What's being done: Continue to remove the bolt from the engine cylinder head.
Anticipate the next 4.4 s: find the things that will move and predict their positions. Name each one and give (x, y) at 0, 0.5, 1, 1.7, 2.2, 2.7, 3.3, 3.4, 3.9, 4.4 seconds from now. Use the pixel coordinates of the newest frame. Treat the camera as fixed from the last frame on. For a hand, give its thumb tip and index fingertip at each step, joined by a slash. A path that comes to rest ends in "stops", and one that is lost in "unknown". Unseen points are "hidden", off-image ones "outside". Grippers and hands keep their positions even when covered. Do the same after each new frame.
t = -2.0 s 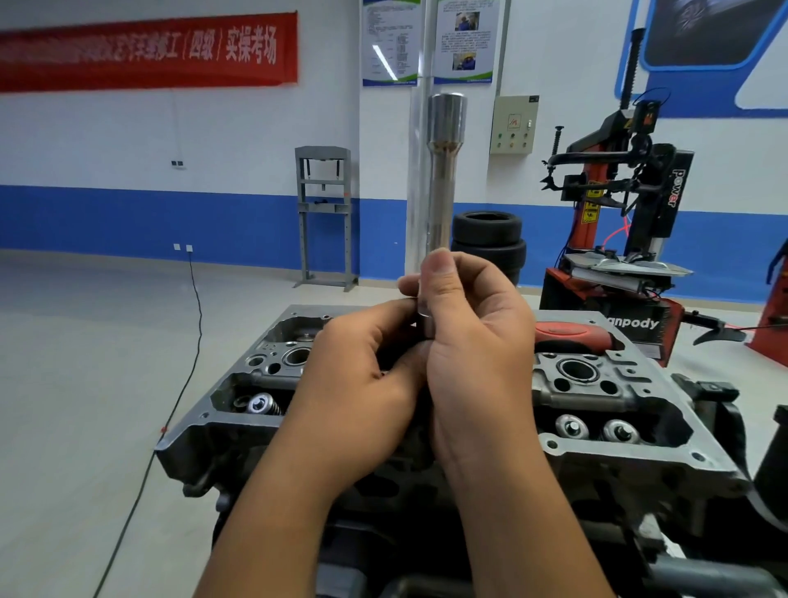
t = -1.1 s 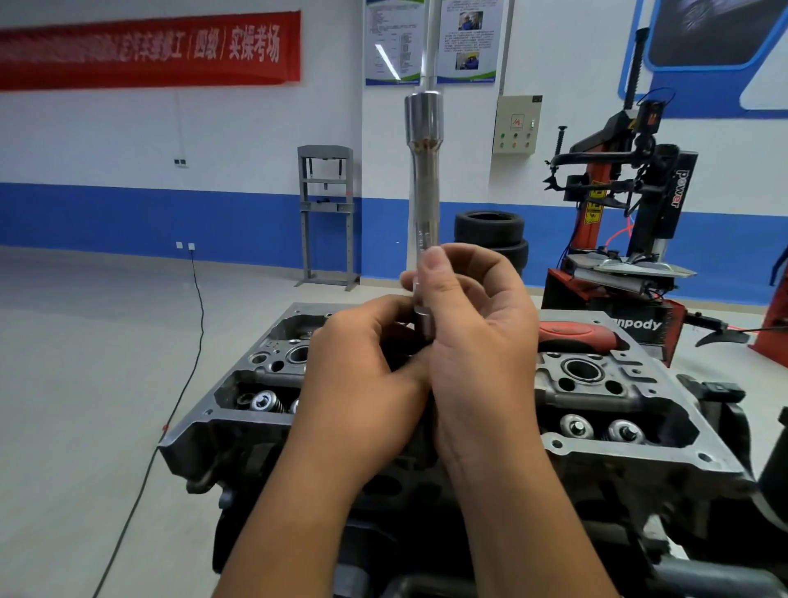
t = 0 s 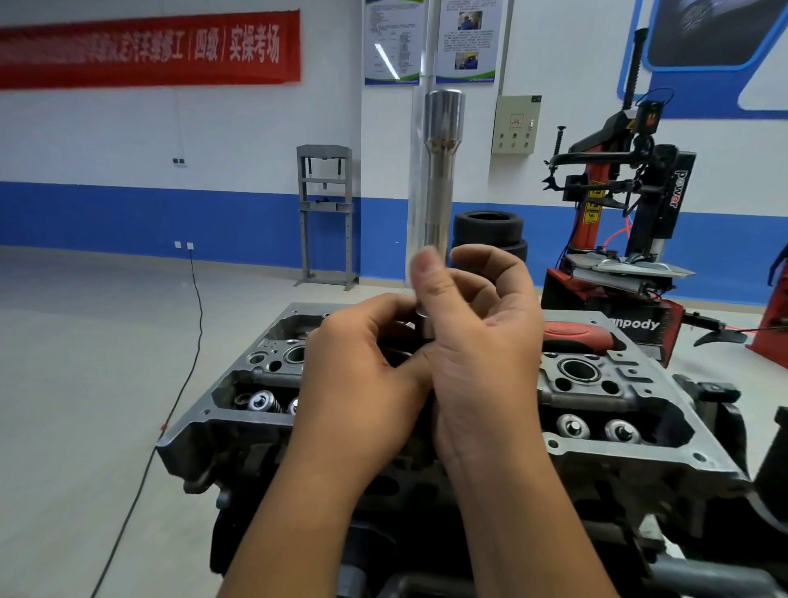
chrome socket extension bar: (437, 228) (425, 230) (429, 231) (442, 230) (438, 231) (420, 233) (413, 232) (420, 232) (429, 232) (431, 232)
left hand: (439, 344)/(450, 312) (432, 338)/(450, 316) (436, 334)/(444, 307) (437, 338)/(451, 306) (434, 344)/(447, 315) (431, 344)/(457, 305) (439, 333)/(449, 309) (436, 346)/(453, 313) (429, 344)/(451, 328) (426, 347)/(450, 338)
right hand: (425, 251)/(450, 256) (434, 254)/(443, 259) (414, 252)/(446, 255) (422, 251)/(450, 256) (417, 258)/(447, 258) (439, 255)/(450, 262) (387, 273)/(440, 269) (412, 260)/(442, 266) (416, 263)/(440, 255) (428, 260)/(436, 262)

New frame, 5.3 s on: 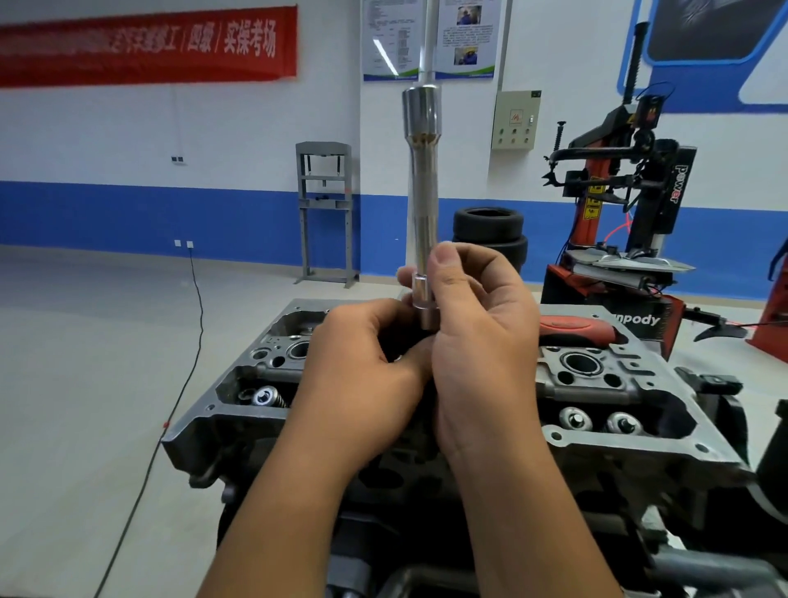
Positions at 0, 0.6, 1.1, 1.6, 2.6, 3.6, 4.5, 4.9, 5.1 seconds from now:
chrome socket extension bar: (425, 227) (445, 226) (436, 227) (454, 224) (421, 228) (451, 225) (432, 226) (441, 224) (454, 226)
left hand: (433, 339)/(447, 330) (440, 344)/(456, 333) (439, 345)/(448, 336) (446, 350)/(444, 341) (441, 345)/(455, 332) (438, 349)/(455, 334) (435, 349)/(444, 343) (437, 345)/(446, 334) (443, 355)/(463, 338)
right hand: (426, 247)/(432, 261) (429, 253)/(447, 255) (437, 247)/(449, 250) (432, 236)/(450, 254) (440, 243)/(454, 260) (432, 250)/(429, 257) (428, 248)/(437, 255) stops

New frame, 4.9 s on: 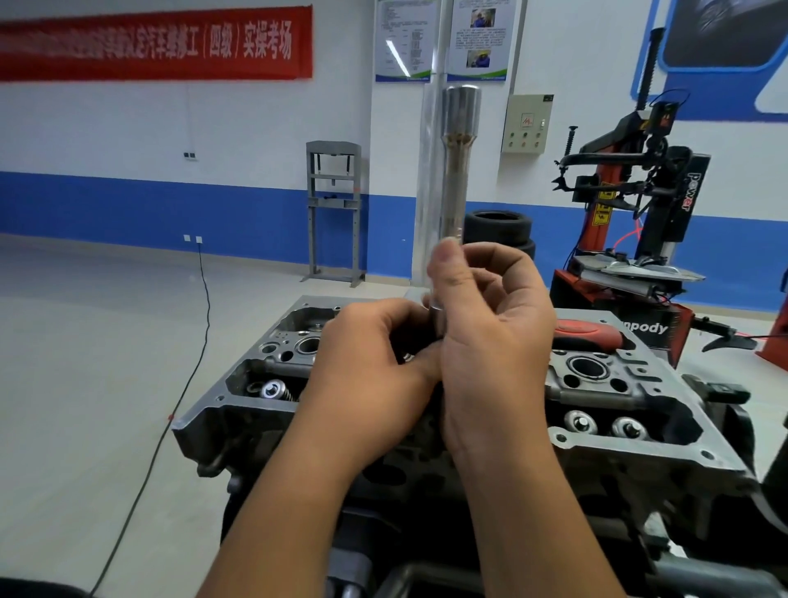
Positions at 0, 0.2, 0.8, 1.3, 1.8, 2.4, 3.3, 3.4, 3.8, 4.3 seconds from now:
chrome socket extension bar: (452, 224) (465, 227) (455, 227) (444, 229) (443, 228) (453, 237) (423, 259) (417, 252) (453, 247) (424, 238)
left hand: (444, 344)/(453, 333) (450, 354)/(470, 338) (447, 352)/(449, 333) (444, 343)/(463, 336) (444, 346)/(453, 333) (454, 351)/(464, 329) (440, 359)/(455, 319) (436, 346)/(452, 322) (452, 352)/(468, 347) (460, 361)/(433, 359)
right hand: (437, 246)/(454, 261) (437, 249)/(451, 258) (421, 251)/(451, 263) (454, 250)/(464, 262) (443, 242)/(454, 260) (423, 255)/(428, 264) (388, 265)/(406, 272) (409, 243)/(393, 267) (432, 252)/(419, 269) (407, 223)/(437, 237)

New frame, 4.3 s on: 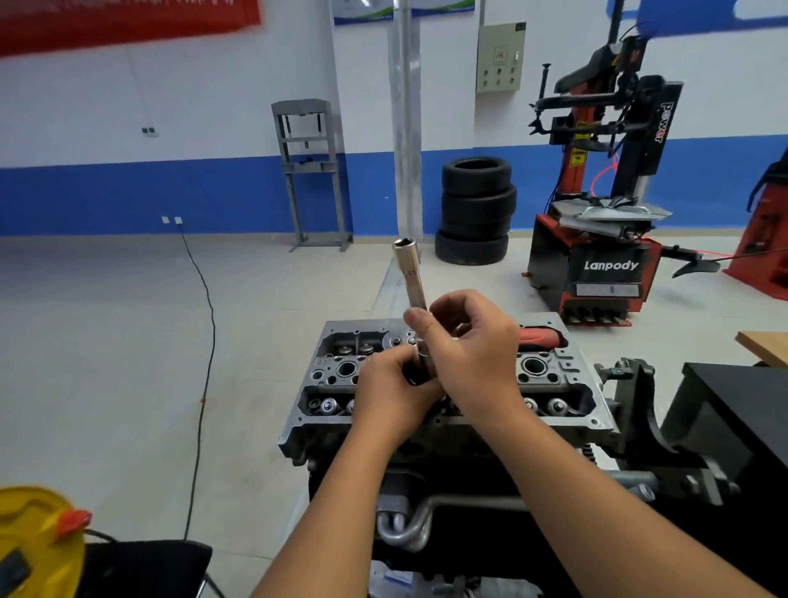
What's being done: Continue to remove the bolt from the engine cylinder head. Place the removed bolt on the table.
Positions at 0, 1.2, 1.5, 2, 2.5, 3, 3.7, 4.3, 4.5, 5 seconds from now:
chrome socket extension bar: (419, 306) (421, 309) (418, 313) (427, 306) (428, 307) (430, 308) (478, 213) (687, 315) outside hidden
long dark cylinder head bolt: hidden hidden hidden hidden hidden hidden (432, 352) (604, 320) outside hidden
left hand: (450, 380)/(433, 379) (450, 379)/(440, 366) (437, 374)/(446, 360) (439, 376)/(445, 362) (440, 377)/(440, 365) (437, 386)/(444, 378) (447, 372)/(454, 376) (611, 350)/(602, 383) outside outside
right hand: (408, 310)/(428, 315) (414, 319)/(421, 330) (413, 327)/(413, 331) (415, 319)/(414, 314) (415, 315)/(423, 317) (415, 301)/(417, 332) (447, 169)/(453, 234) (665, 256)/(600, 299) outside unknown

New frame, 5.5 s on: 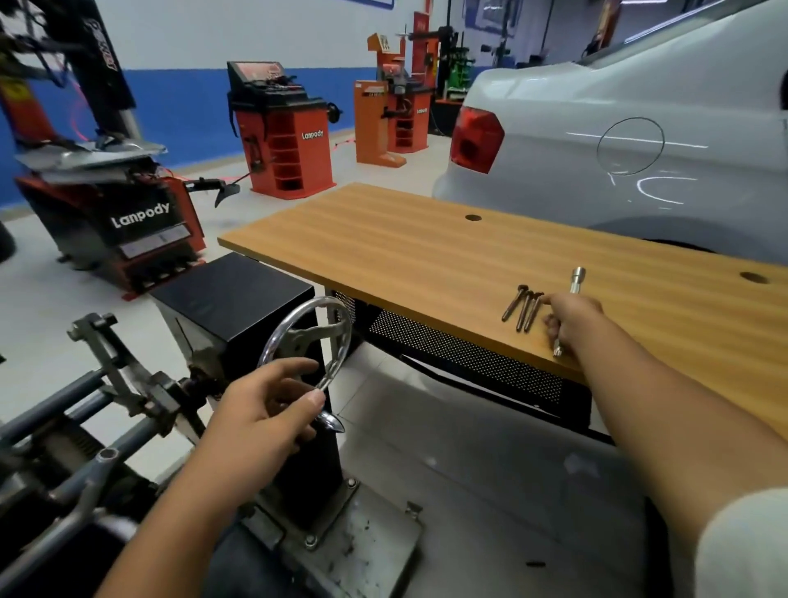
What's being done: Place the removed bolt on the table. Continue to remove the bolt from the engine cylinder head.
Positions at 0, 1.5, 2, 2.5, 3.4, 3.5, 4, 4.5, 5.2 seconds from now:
chrome socket extension bar: (569, 308) (486, 279) (489, 229) outside hidden hidden hidden hidden hidden
left hand: (315, 392)/(319, 366) (203, 449)/(206, 425) (221, 424)/(223, 405) outside unknown
right hand: (542, 307)/(547, 310) (476, 296)/(499, 298) (474, 206)/(472, 227) outside outside unknown

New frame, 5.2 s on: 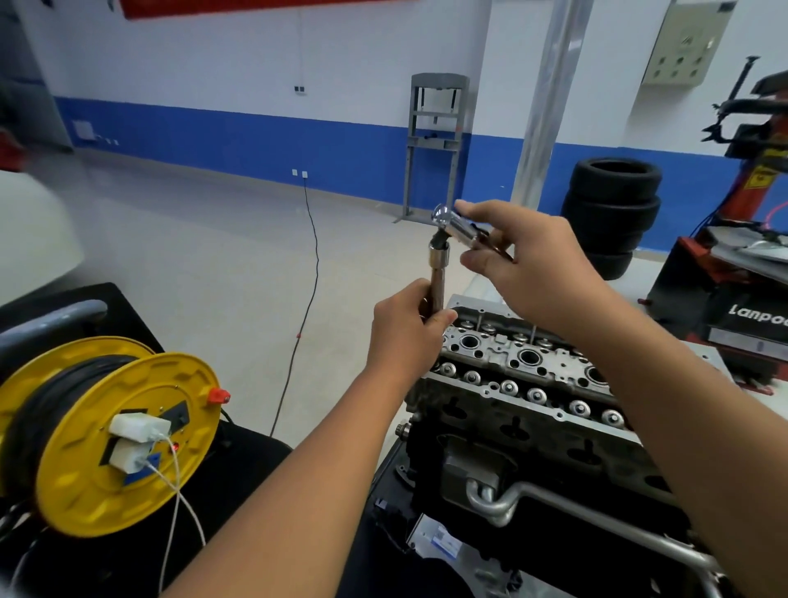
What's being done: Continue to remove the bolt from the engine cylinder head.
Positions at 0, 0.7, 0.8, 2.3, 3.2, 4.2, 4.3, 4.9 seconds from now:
chrome socket extension bar: (436, 300) (443, 287) (439, 263) (453, 259) (445, 263) hidden hidden (442, 293)
red-handled ratchet wrench: (502, 255) (495, 231) (486, 233) (535, 288) (538, 253) (548, 253) (544, 249) (546, 246)
left hand: (450, 309)/(443, 310) (467, 280)/(456, 295) (472, 271)/(455, 277) (462, 273)/(463, 282) (460, 278)/(447, 282) (443, 241)/(447, 251) (431, 245)/(443, 250) (488, 247)/(483, 251)
right hand: (466, 250)/(457, 199) (483, 236)/(457, 215) (486, 234)/(459, 219) (467, 227)/(468, 193) (456, 205)/(478, 236) (399, 240)/(471, 242) (400, 238)/(470, 240) (584, 244)/(608, 253)

